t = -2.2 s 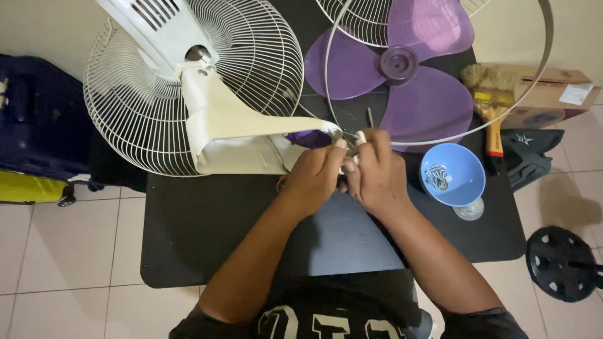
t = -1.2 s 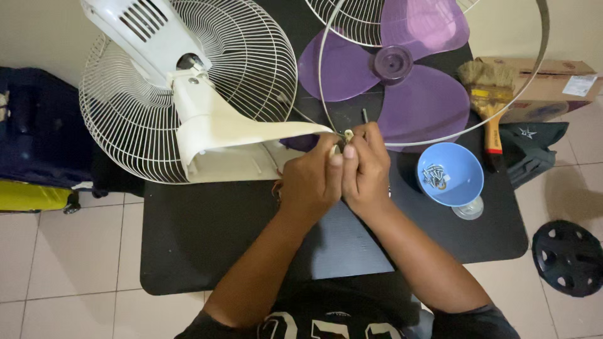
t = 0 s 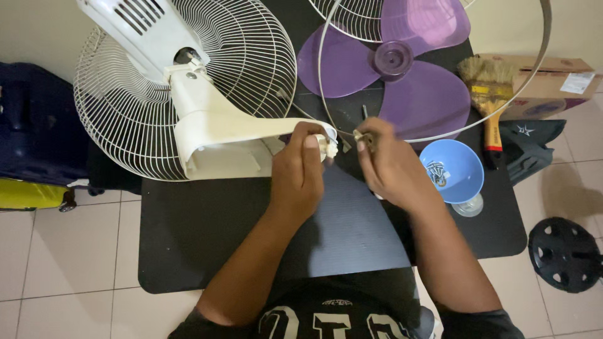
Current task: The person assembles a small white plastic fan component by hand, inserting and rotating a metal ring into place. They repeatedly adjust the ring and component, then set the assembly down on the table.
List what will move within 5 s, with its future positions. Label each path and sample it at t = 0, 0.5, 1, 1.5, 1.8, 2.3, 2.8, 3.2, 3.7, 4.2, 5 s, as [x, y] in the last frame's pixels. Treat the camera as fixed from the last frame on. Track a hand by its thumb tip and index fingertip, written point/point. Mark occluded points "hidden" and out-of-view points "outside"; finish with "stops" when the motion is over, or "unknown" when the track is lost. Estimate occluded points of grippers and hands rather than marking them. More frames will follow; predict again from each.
white plastic housing with two screw tabs: [363, 138] [357, 152] [357, 152] [357, 152] [357, 152] [357, 152] [357, 152] [357, 152] [357, 152] [357, 152] [358, 157]
round white plastic disc: [321, 148] [335, 143] [355, 162] [349, 181] [344, 180] [327, 196] [335, 152] [330, 147] [351, 182] [356, 180] [347, 190]
white plastic pin with toothed head: [332, 149] [350, 143] hidden hidden hidden [390, 152] [375, 133] [373, 123] [376, 118] [363, 120] [342, 143]
left hand: [313, 138]/[326, 139] [343, 153]/[341, 124] [360, 175]/[353, 146] [361, 180]/[346, 165] [359, 163]/[349, 167] [327, 177]/[324, 188] [359, 154]/[341, 141] [339, 148]/[339, 127] [336, 189]/[348, 173] [340, 192]/[350, 166] [345, 155]/[344, 128]
right hand: [359, 145]/[366, 128] [362, 140]/[359, 133] [369, 141]/[359, 157] [355, 156]/[348, 178] [357, 164]/[343, 186] [399, 128]/[383, 157] [390, 122]/[381, 138] [368, 125]/[364, 112] [372, 118]/[380, 109] [362, 127]/[363, 110] [352, 165]/[353, 144]

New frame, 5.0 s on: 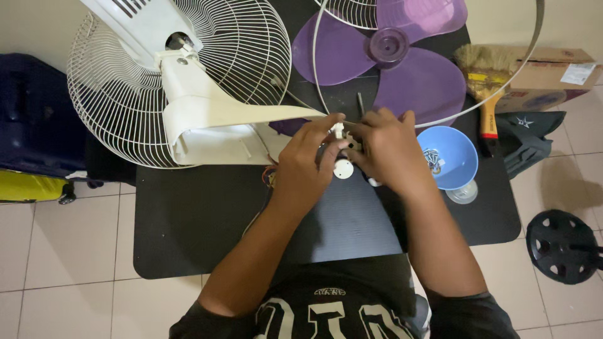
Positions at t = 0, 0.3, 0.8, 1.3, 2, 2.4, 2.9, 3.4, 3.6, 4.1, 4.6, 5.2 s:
white plastic housing with two screw tabs: [352, 143] [351, 146] [366, 120] [351, 129] [347, 133] [347, 134] [350, 136] [351, 134] [351, 135] [348, 137] [361, 114] [521, 99]
white plastic pin with toothed head: [337, 130] [335, 134] [345, 136] [340, 133] [338, 128] [340, 131] [340, 133] [343, 135] [342, 135] [343, 141] [333, 141] [336, 146]
left hand: [340, 142]/[339, 114] [336, 140]/[342, 117] [335, 138]/[338, 123] [335, 138]/[332, 123] [331, 141]/[338, 127] [332, 142]/[338, 132] [336, 149]/[345, 137] [343, 153]/[353, 140] [345, 152]/[351, 139] [339, 144]/[339, 131] [326, 137]/[328, 130] [337, 165]/[350, 156]
right hand: [348, 154]/[349, 132] [351, 156]/[353, 144] [374, 126]/[372, 108] [362, 137]/[361, 113] [355, 144]/[356, 120] [356, 142]/[352, 118] [359, 144]/[356, 122] [359, 144]/[355, 123] [360, 148]/[356, 124] [354, 148]/[353, 122] [364, 126]/[370, 104] [519, 112]/[527, 97]

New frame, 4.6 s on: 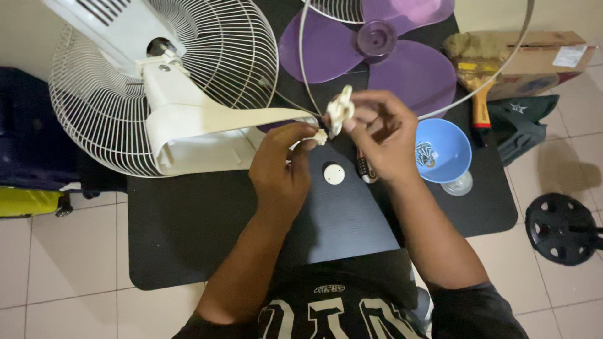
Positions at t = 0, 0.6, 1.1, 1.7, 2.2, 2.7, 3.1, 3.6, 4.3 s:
white plastic housing with two screw tabs: [340, 109] [490, 85] [425, 98] [340, 155] [345, 154] [341, 150] [339, 147] stops
small coiled metal spring ring: hidden hidden hidden hidden hidden hidden hidden [429, 147] [384, 144]
left hand: [309, 135]/[309, 127] [325, 162]/[338, 152] [304, 137]/[310, 120] [341, 160]/[351, 130] [342, 162]/[352, 128] [341, 161]/[350, 128] [338, 158]/[337, 124] stops
right hand: [348, 121]/[353, 98] [500, 98]/[508, 82] [428, 104]/[439, 89] [442, 118]/[437, 118] [435, 165]/[426, 152] [445, 158]/[440, 148] [437, 153]/[438, 146] [433, 148]/[436, 141] [401, 149]/[401, 138]

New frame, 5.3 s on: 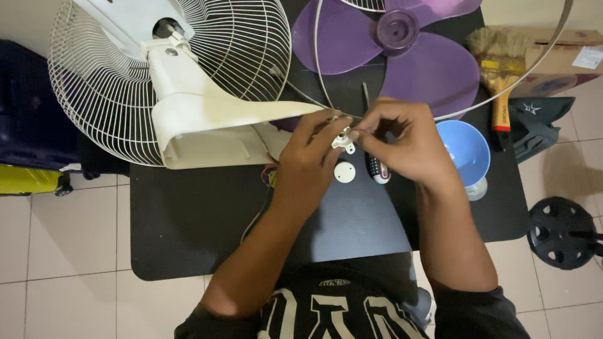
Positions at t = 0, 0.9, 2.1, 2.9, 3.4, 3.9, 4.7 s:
left hand: [345, 149]/[348, 118] [345, 148]/[363, 118] [339, 135]/[339, 115] [332, 135]/[344, 112] [335, 140]/[347, 110] [338, 143]/[355, 119] [336, 139]/[354, 116]

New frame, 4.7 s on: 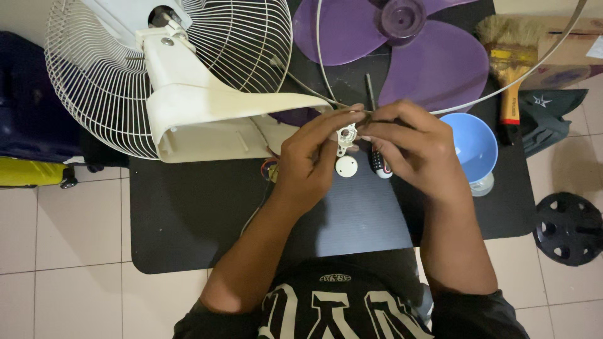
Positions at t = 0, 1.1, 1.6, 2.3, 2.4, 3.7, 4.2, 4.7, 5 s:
white plastic housing with two screw tabs: [346, 136] [336, 126] [344, 131] [341, 124] [340, 125] [339, 127] [343, 124] [351, 126] [349, 128]
small coiled metal spring ring: [350, 134] [344, 124] [345, 128] [354, 123] [353, 126] [348, 126] [372, 118] [364, 121] [362, 122]
left hand: [339, 135]/[358, 111] [335, 129]/[342, 105] [340, 153]/[352, 103] [341, 140]/[344, 94] [340, 140]/[344, 96] [333, 127]/[349, 100] [337, 130]/[343, 97] [350, 141]/[352, 101] [345, 140]/[353, 104]
right hand: [371, 140]/[364, 128] [353, 132]/[356, 113] [362, 128]/[364, 121] [361, 128]/[370, 119] [360, 130]/[367, 121] [352, 132]/[351, 120] [376, 119]/[385, 113] [366, 130]/[370, 112] [364, 132]/[369, 119]

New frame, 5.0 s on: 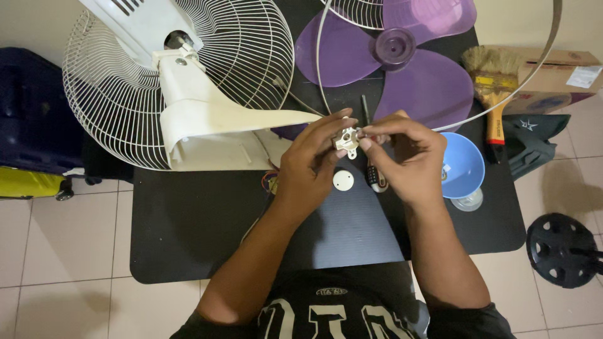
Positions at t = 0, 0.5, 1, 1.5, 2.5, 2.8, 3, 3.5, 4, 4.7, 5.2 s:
white plastic housing with two screw tabs: [347, 139] [345, 140] [344, 140] [343, 138] [338, 137] [337, 138] [334, 139] [332, 138] [326, 134] [335, 135] [335, 134]
small coiled metal spring ring: [358, 135] [351, 138] [349, 137] hidden hidden hidden hidden hidden hidden [337, 134] [340, 131]
left hand: [343, 150]/[351, 118] [344, 147]/[349, 119] [337, 146]/[350, 119] [339, 148]/[347, 119] [332, 144]/[341, 117] [333, 147]/[341, 120] [330, 144]/[337, 118] [331, 141]/[337, 120] [321, 137]/[330, 115] [332, 142]/[337, 116] [331, 142]/[338, 115]
right hand: [360, 144]/[365, 132] [357, 146]/[361, 132] [356, 142]/[358, 131] [357, 141]/[359, 129] [352, 134]/[354, 128] [347, 138]/[352, 127] [347, 138]/[350, 129] [344, 129]/[348, 129] [338, 137]/[338, 126] [342, 133]/[345, 127] [346, 129]/[351, 129]

